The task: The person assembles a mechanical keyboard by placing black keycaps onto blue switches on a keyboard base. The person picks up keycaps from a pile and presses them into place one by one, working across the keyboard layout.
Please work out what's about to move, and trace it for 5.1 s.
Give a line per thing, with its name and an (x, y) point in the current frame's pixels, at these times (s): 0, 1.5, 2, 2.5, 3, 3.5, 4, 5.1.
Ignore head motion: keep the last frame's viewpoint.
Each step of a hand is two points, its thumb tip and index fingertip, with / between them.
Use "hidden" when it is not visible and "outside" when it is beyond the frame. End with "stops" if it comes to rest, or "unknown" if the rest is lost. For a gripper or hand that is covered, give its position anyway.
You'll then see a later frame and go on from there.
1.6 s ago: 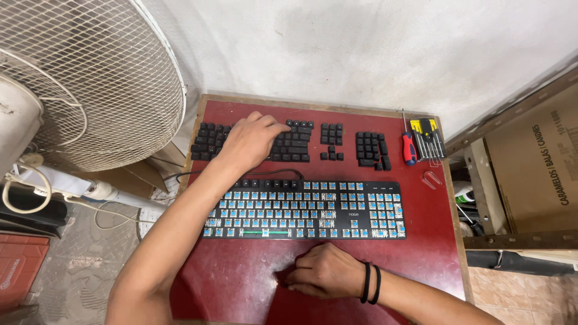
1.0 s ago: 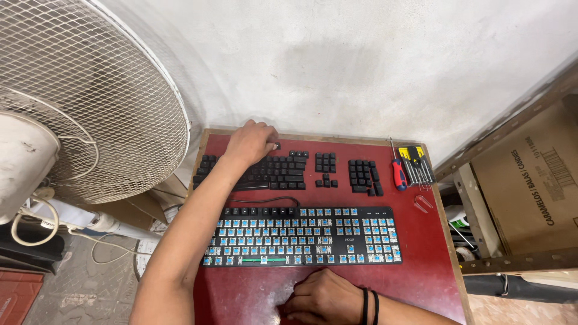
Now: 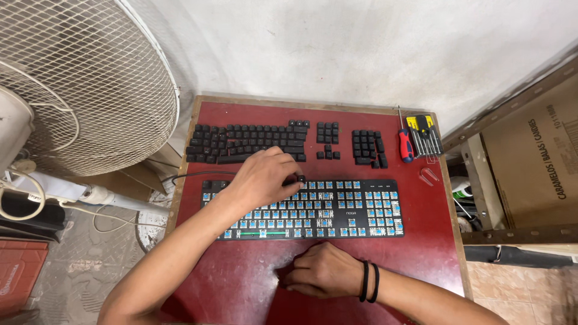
black keycap: (292, 123) (292, 123) (292, 123) (292, 123) (292, 123) (289, 122) (287, 117) (311, 186)
left hand: (302, 185)/(297, 176) (299, 210)/(303, 180) (298, 214)/(302, 181) (267, 197)/(264, 190) (259, 192)/(259, 186) stops
right hand: (287, 288)/(286, 281) (287, 286)/(287, 279) (287, 287)/(289, 281) (289, 282)/(288, 276) (314, 154)/(310, 146) (295, 128)/(289, 121) (288, 120)/(289, 113) (314, 191)/(313, 182)

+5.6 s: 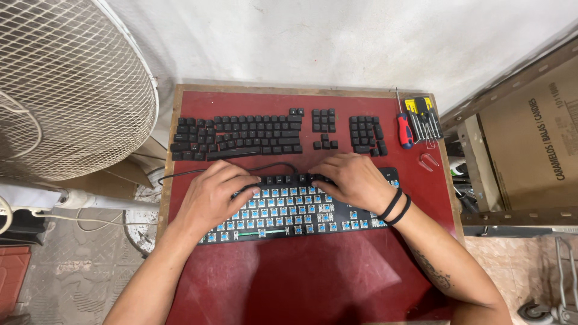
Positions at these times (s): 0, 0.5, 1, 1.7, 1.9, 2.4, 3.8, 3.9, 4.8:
black keycap: (293, 112) (293, 112) (293, 112) (290, 107) (297, 113) (321, 177) stops
right hand: (314, 181)/(313, 174) (316, 180)/(314, 179) (309, 120)/(307, 113) (291, 108)/(291, 101) (300, 120)/(299, 110) (326, 178)/(321, 170) (330, 177)/(324, 176) (328, 179)/(322, 178) (306, 118)/(301, 111)

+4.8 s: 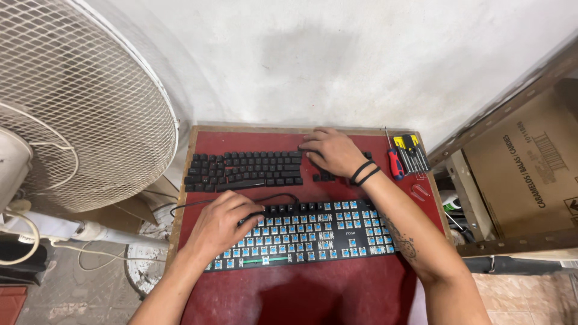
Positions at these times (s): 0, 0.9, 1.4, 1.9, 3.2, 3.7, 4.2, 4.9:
black keycap: (302, 147) (316, 157) (330, 205) stops
right hand: (306, 153)/(301, 147) (318, 162)/(317, 155) (333, 210)/(331, 201) (331, 211)/(331, 203) (341, 204)/(331, 205) (336, 171)/(331, 161) (312, 152)/(307, 138) (313, 154)/(314, 145)

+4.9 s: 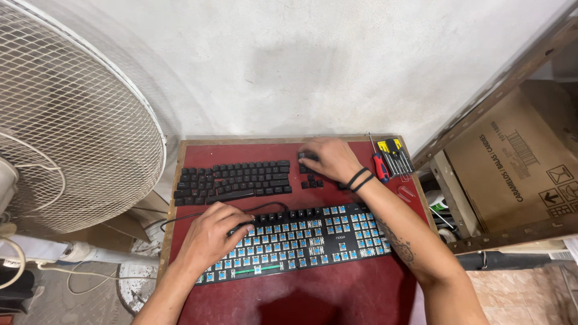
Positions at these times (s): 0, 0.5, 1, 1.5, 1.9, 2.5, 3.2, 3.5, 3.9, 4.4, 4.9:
black keycap: (302, 154) (329, 207) (328, 210) stops
black keycap: (310, 156) (310, 156) (310, 156) (310, 156) (310, 156) (310, 156) (305, 152) (304, 150) (329, 176) (336, 208) (337, 210)
right hand: (301, 161)/(301, 152) (332, 211)/(329, 201) (330, 215)/(328, 207) (335, 211)/(332, 210) (335, 212)/(331, 210) (335, 185)/(330, 182) (308, 152)/(305, 146) (304, 153)/(305, 149) (330, 180)/(328, 175) (340, 213)/(339, 205) (339, 214)/(338, 207)

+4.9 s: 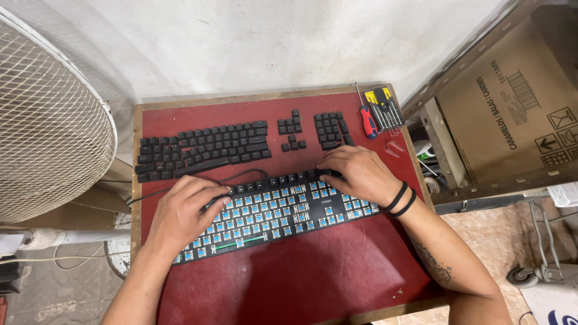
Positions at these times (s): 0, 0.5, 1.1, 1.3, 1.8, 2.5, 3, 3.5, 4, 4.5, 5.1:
black keycap: (295, 113) (295, 113) (295, 113) (295, 113) (295, 113) (296, 103) (310, 127) (328, 170) stops
right hand: (322, 176)/(322, 169) (326, 172)/(322, 172) (328, 173)/(322, 173) (328, 172)/(322, 173) (326, 133)/(321, 125) (297, 107)/(296, 92) (314, 131)/(312, 125) (332, 175)/(330, 167) (331, 176)/(328, 166) (331, 176)/(328, 169) (337, 173)/(331, 172)

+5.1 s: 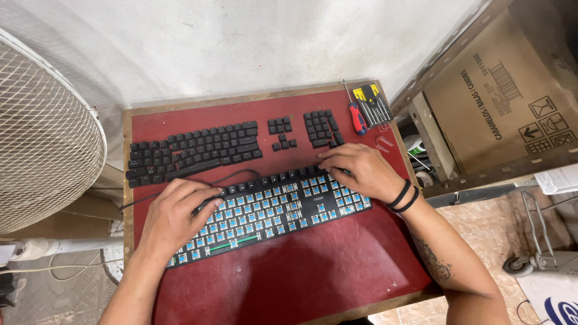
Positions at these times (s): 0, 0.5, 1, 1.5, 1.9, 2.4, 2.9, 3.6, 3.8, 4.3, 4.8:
black keycap: (271, 123) (271, 123) (271, 123) (271, 123) (264, 116) (266, 117) (304, 177) (304, 183) stops
right hand: (328, 168)/(322, 167) (328, 168)/(324, 169) (327, 164)/(322, 163) (288, 130)/(277, 121) (271, 118)/(262, 111) (268, 121)/(270, 114) (308, 179)/(308, 171) (308, 187)/(307, 181) (317, 185)/(312, 182) (321, 186)/(309, 186) (320, 184)/(310, 186)

